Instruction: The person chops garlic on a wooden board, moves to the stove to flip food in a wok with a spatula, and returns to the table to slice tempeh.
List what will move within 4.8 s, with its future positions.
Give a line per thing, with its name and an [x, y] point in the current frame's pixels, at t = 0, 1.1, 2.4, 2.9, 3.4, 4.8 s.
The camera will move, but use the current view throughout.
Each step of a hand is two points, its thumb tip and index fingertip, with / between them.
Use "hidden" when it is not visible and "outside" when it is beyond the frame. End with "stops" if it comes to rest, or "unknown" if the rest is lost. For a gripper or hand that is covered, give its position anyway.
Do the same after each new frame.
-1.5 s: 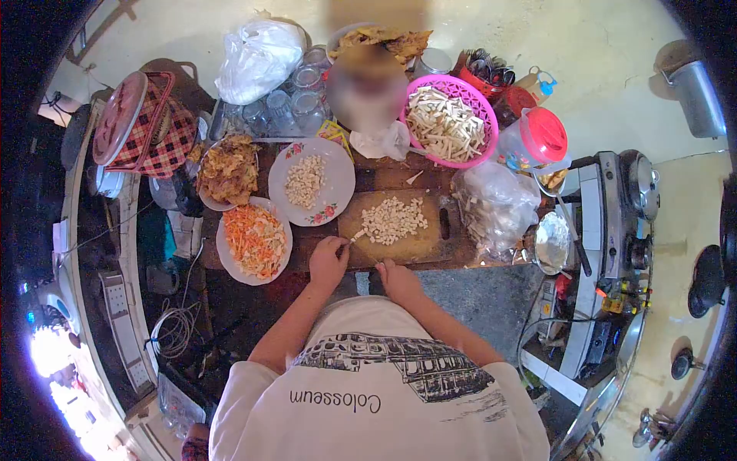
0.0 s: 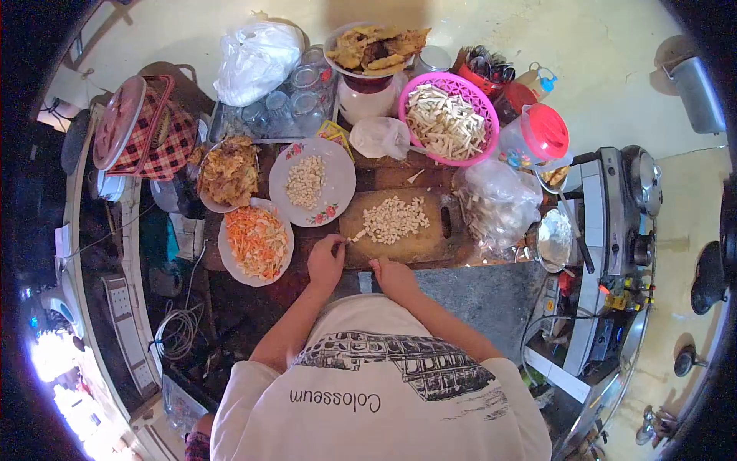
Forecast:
kitchen knife: [357, 254] [433, 249] [447, 251] [373, 253] [383, 251] [372, 249]
small bunch of tempeh strips: hidden hidden [444, 117] [354, 216] [357, 237] [357, 237]
left hand: [343, 245]/[340, 241] [428, 153]/[427, 145] [453, 124]/[447, 119] [354, 224]/[347, 216] [356, 246]/[355, 230] [354, 244]/[356, 238]
right hand: [372, 264]/[383, 265] [435, 257]/[434, 259] [447, 263]/[444, 267] [387, 261]/[393, 266] stops

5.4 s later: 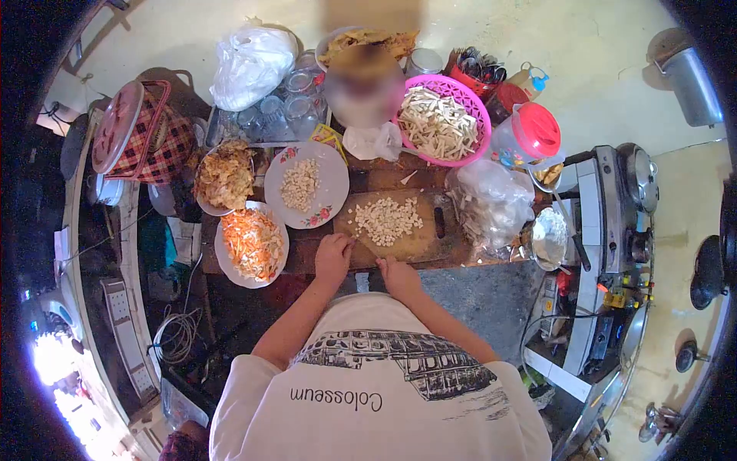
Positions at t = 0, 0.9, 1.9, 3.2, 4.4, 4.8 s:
kitchen knife: [366, 249] [366, 250] [364, 254] [356, 253] [438, 234] [438, 234]
left hand: [351, 245]/[350, 243] [351, 248]/[346, 242] [347, 251]/[341, 243] [345, 253]/[343, 248] [428, 283]/[428, 274] [534, 364]/[541, 359]
right hand: [379, 261]/[390, 266] [380, 262]/[388, 267] [378, 263]/[386, 268] [371, 263]/[379, 268] [480, 303]/[489, 301] [473, 408]/[470, 411]

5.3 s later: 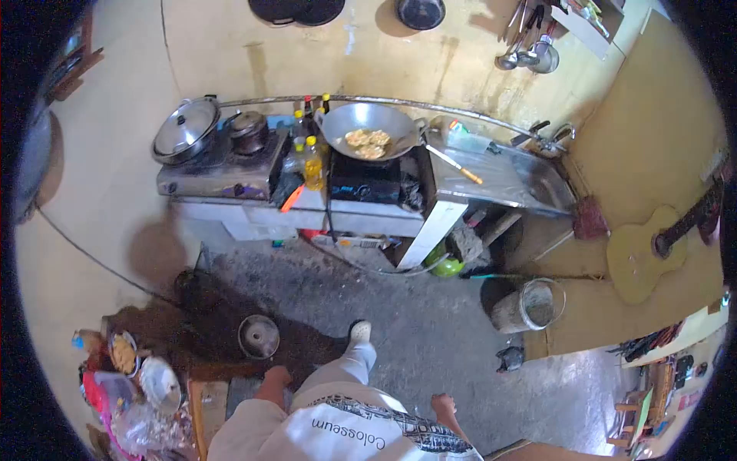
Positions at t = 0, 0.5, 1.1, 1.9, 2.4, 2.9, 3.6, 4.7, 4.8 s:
metal spatula with wooden handle: [447, 160] [447, 160] [436, 155] [421, 126] [413, 115] [398, 129] [399, 124] [411, 124] [412, 118]
vegetable fritter: [370, 151] [370, 151] [370, 151] [370, 151] [370, 151] [363, 144] [372, 132] [389, 113] [389, 113]
left hand: [288, 376]/[284, 375] [356, 253]/[353, 251] [367, 299]/[365, 305] [353, 282]/[351, 284] [353, 284]/[351, 290] [368, 298]/[357, 303] [356, 288]/[354, 292] [360, 293]/[357, 298] [361, 286]/[359, 292]
right hand: [434, 398]/[440, 398] [459, 249]/[465, 242] [467, 174]/[470, 165] [455, 139]/[456, 135] [424, 98]/[429, 97] [418, 119]/[424, 119] [435, 128]/[435, 123] [446, 128]/[446, 124] [443, 122]/[445, 121]

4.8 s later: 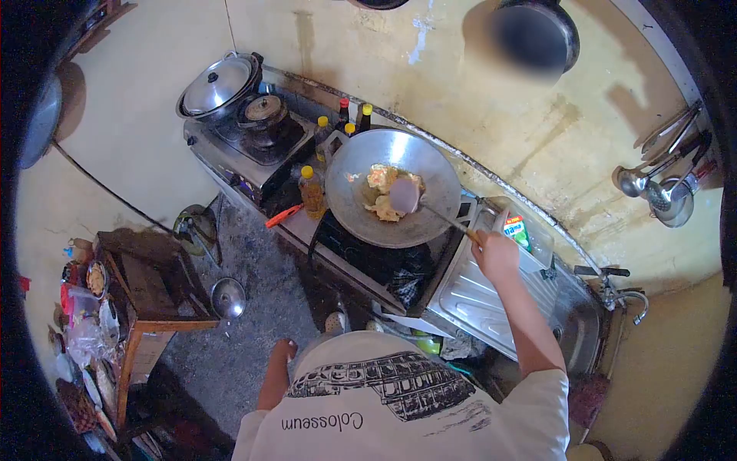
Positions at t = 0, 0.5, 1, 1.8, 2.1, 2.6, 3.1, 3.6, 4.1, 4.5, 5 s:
metal spatula with wooden handle: [436, 214] [454, 169] [441, 206] [448, 217] [450, 217] [453, 218] [457, 215] [442, 183] [419, 196] [419, 176] [394, 158]
vegetable fritter: [413, 182] [413, 182] [409, 187] [425, 183] [432, 181] [437, 182] [412, 202] stops
left hand: [294, 346]/[293, 347] [294, 351]/[293, 351] [292, 354]/[290, 353] [290, 344]/[289, 346] [292, 347]/[291, 348] [297, 343]/[294, 342] [295, 350]/[293, 350] [297, 344]/[296, 343] [296, 359]/[293, 356] [299, 348]/[298, 349] [298, 366]/[294, 361]
right hand: [476, 244]/[482, 241] [481, 187]/[482, 189] [463, 216]/[476, 220] [478, 239]/[472, 244] [485, 247]/[480, 255] [490, 252]/[482, 259] [490, 251]/[485, 261] [459, 205]/[470, 211] [442, 203]/[457, 209] [444, 167]/[456, 165] [425, 150]/[431, 149]

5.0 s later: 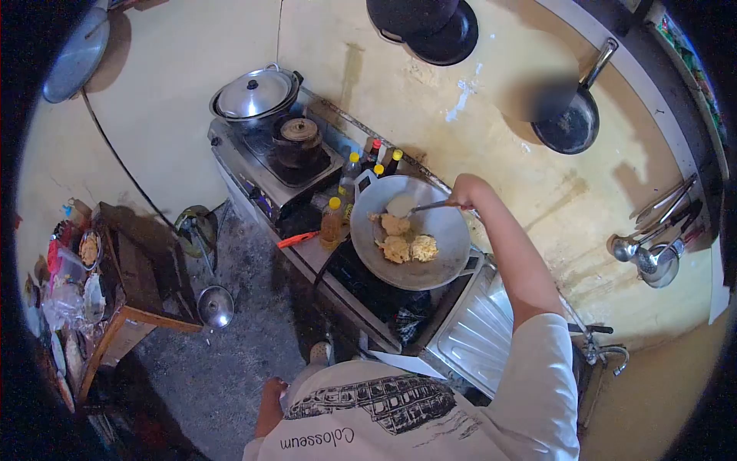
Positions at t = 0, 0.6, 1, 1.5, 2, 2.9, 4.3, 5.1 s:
metal spatula with wooden handle: [425, 207] [454, 235] [450, 233] [449, 232] [508, 272] [482, 304] [385, 387] hidden
left hand: [286, 388]/[282, 382] [284, 370]/[282, 370] [288, 372]/[285, 371] [285, 380]/[283, 378] [287, 365]/[286, 364] [300, 366]/[295, 365] [175, 395]/[179, 392] [80, 369]/[80, 364]
right hand: [454, 205]/[458, 205] [471, 241]/[477, 239] [464, 240]/[465, 235] [464, 238]/[467, 237] [505, 321]/[513, 314] [479, 352]/[487, 350] outside [104, 374]/[106, 371]

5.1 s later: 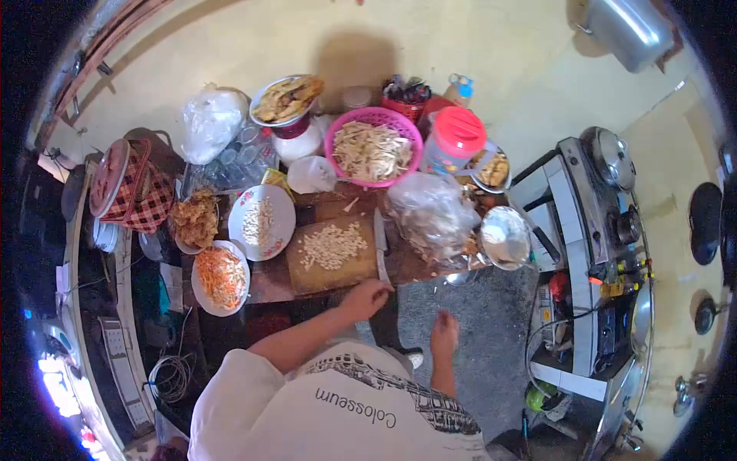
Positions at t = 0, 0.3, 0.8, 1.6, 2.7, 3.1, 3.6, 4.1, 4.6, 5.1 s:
kitchen knife: [380, 244] [382, 238] [382, 237] [326, 235] [291, 251] [276, 257] [294, 238] [266, 238] [283, 224] [272, 228]
wooden cutting board: [337, 252] [337, 252] [337, 252] [345, 252] [359, 266] [344, 246] [315, 226] stops
pile of diced tempeh: [333, 245] [333, 245] [333, 245] [333, 245] [347, 259] [334, 233] [301, 214] stops
left hand: [386, 297]/[388, 289] [313, 260]/[309, 241] [305, 264]/[301, 248] [322, 261]/[320, 255] [289, 276]/[292, 274] [271, 279]/[270, 271] [278, 269]/[275, 252] [259, 264]/[254, 245] [273, 250]/[267, 230] [266, 253]/[259, 235]
right hand: [437, 319]/[441, 316] [376, 261]/[387, 253] [375, 257]/[388, 252] [387, 247]/[404, 237] [405, 273]/[413, 257] [396, 254]/[406, 241] [352, 236]/[373, 221] [345, 234]/[363, 223] [349, 239]/[368, 225] [347, 238]/[371, 224]

